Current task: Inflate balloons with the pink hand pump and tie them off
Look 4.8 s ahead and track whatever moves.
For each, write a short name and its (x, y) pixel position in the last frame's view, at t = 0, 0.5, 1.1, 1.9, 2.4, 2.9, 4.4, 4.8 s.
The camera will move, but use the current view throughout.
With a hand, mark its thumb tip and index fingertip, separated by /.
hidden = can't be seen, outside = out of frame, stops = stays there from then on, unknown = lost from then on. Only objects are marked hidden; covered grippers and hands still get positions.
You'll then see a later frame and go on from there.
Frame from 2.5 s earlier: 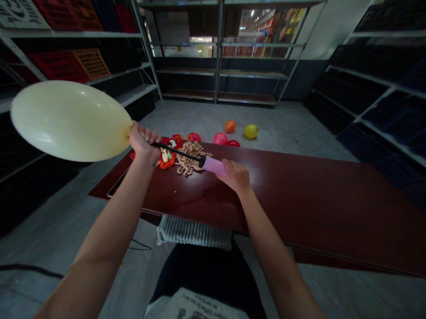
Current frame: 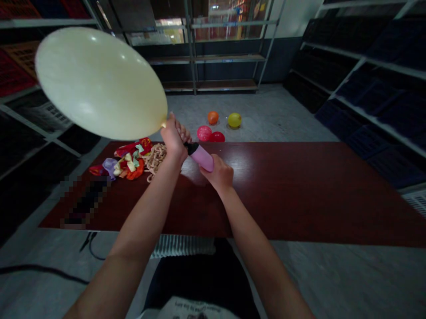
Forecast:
pale yellow balloon: (101, 84) (32, 144) outside (85, 98) (11, 144) outside outside outside
pink hand pump: (201, 157) (185, 168) (184, 168) (197, 158) (185, 169) (189, 166) (182, 173) (198, 161)
left hand: (171, 111)/(175, 129) (124, 140)/(128, 157) (49, 105)/(70, 135) (159, 116)/(164, 136) (105, 138)/(113, 157) (71, 97)/(89, 126) (76, 139)/(83, 157) (102, 95)/(118, 121)
right hand: (203, 165)/(210, 158) (193, 172)/(197, 164) (194, 173)/(197, 163) (201, 165)/(207, 158) (197, 173)/(199, 166) (197, 171)/(201, 162) (193, 175)/(196, 168) (203, 169)/(209, 159)

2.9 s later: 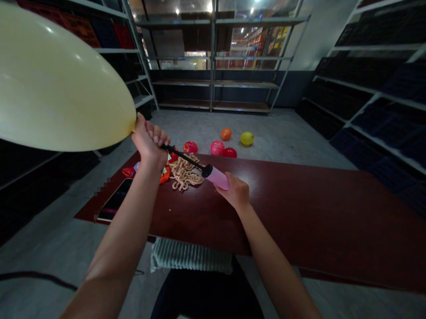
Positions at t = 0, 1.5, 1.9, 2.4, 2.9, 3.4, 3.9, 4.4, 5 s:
pale yellow balloon: (59, 84) (52, 150) (95, 100) (153, 121) (100, 142) (33, 145) (151, 72) (131, 139) (59, 168)
pink hand pump: (216, 177) (207, 183) (225, 174) (224, 172) (212, 181) (211, 181) (228, 170) (218, 174) (209, 184)
left hand: (138, 112)/(147, 134) (127, 144)/(131, 159) (162, 112)/(171, 133) (199, 137)/(203, 150) (162, 149)/(163, 163) (124, 135)/(131, 154) (203, 120)/(206, 135) (189, 142)/(191, 154) (135, 152)/(137, 166)
right hand: (218, 184)/(223, 175) (214, 187)/(217, 180) (224, 182)/(230, 173) (224, 180)/(230, 173) (218, 186)/(222, 178) (215, 187)/(218, 178) (225, 179)/(233, 172) (221, 181)/(227, 174) (215, 187)/(218, 180)

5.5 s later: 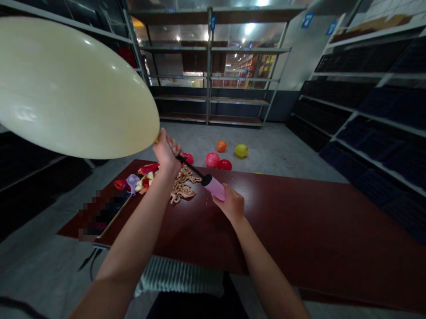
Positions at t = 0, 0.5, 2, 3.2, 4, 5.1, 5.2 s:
pale yellow balloon: (75, 90) (155, 132) (166, 101) (22, 166) (164, 127) (49, 134) (79, 117)
pink hand pump: (214, 186) (218, 183) (218, 181) (197, 196) (216, 182) (211, 189) (214, 187)
left hand: (164, 128)/(168, 145) (200, 147)/(203, 160) (201, 135)/(201, 152) (117, 151)/(123, 169) (197, 143)/(198, 158) (144, 134)/(149, 153) (161, 131)/(166, 148)
right hand: (216, 194)/(220, 186) (218, 191)/(223, 185) (215, 191)/(222, 185) (205, 200)/(209, 193) (215, 190)/(222, 183) (213, 196)/(217, 187) (215, 194)/(220, 186)

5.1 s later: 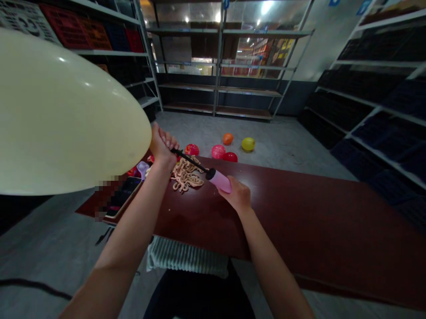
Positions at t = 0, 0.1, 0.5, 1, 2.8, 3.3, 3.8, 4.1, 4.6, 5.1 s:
pale yellow balloon: (67, 115) (94, 99) (185, 119) (111, 144) (126, 150) (40, 146) (133, 82) (147, 91) (67, 149) (26, 130)
pink hand pump: (219, 180) (223, 178) (228, 173) (214, 180) (214, 182) (206, 185) (221, 175) (226, 174) (209, 183) (212, 182)
left hand: (155, 121)/(160, 140) (173, 118)/(177, 136) (215, 133)/(215, 147) (176, 145)/(176, 158) (184, 144)/(187, 163) (134, 139)/(141, 155) (199, 125)/(198, 141) (205, 133)/(205, 148) (152, 144)/(154, 161) (144, 128)/(148, 145)
right hand: (220, 187)/(224, 179) (222, 185)/(227, 178) (225, 181)/(232, 177) (216, 186)/(222, 180) (217, 187)/(216, 174) (213, 189)/(213, 176) (220, 185)/(226, 179) (222, 182)/(229, 176) (217, 188)/(220, 178) (217, 187)/(222, 179)

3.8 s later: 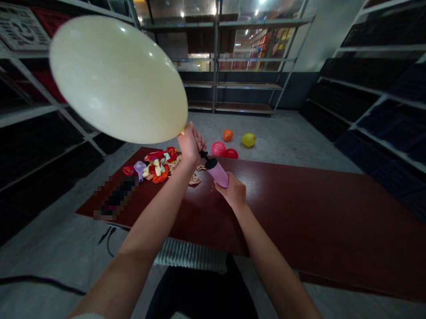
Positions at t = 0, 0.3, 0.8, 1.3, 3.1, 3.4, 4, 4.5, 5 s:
pale yellow balloon: (119, 81) (134, 90) (59, 152) (15, 134) (224, 132) (210, 138) (229, 133) (233, 137) (232, 137)
pink hand pump: (217, 172) (222, 171) (205, 181) (207, 179) (220, 187) stops
left hand: (192, 122)/(191, 138) (199, 130)/(199, 145) (146, 144)/(148, 160) (136, 128)/(141, 145) (205, 170)/(207, 174) unknown
right hand: (217, 182)/(224, 176) (219, 179)/(226, 173) (215, 185)/(218, 175) (215, 184)/(220, 175) (211, 172)/(206, 168) (212, 170)/(209, 173) (218, 160)/(218, 159) stops

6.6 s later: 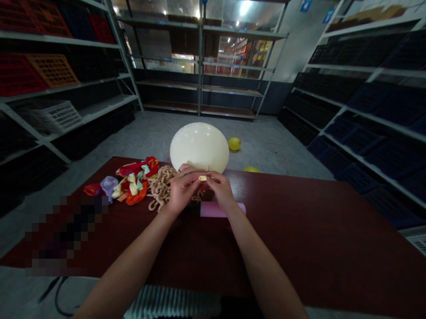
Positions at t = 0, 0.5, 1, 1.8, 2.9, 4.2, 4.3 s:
pale yellow balloon: (200, 149) (192, 154) (198, 152) (220, 150) (199, 146) (202, 146) (206, 146)
tan elastic tie: (206, 180) (210, 174) (208, 171) (207, 177) (212, 180) (213, 180) (210, 177)
left hand: (205, 176)/(209, 177) (205, 183)/(214, 178) (203, 170)/(208, 170) (209, 173)/(207, 171) (205, 163)/(196, 153) (209, 174)/(211, 179) (209, 172)/(209, 178)
right hand: (200, 174)/(200, 177) (208, 175)/(200, 166) (214, 168)/(205, 165) (202, 179)/(200, 182) (212, 174)/(221, 181) (214, 174)/(215, 181) (211, 175)/(211, 181)

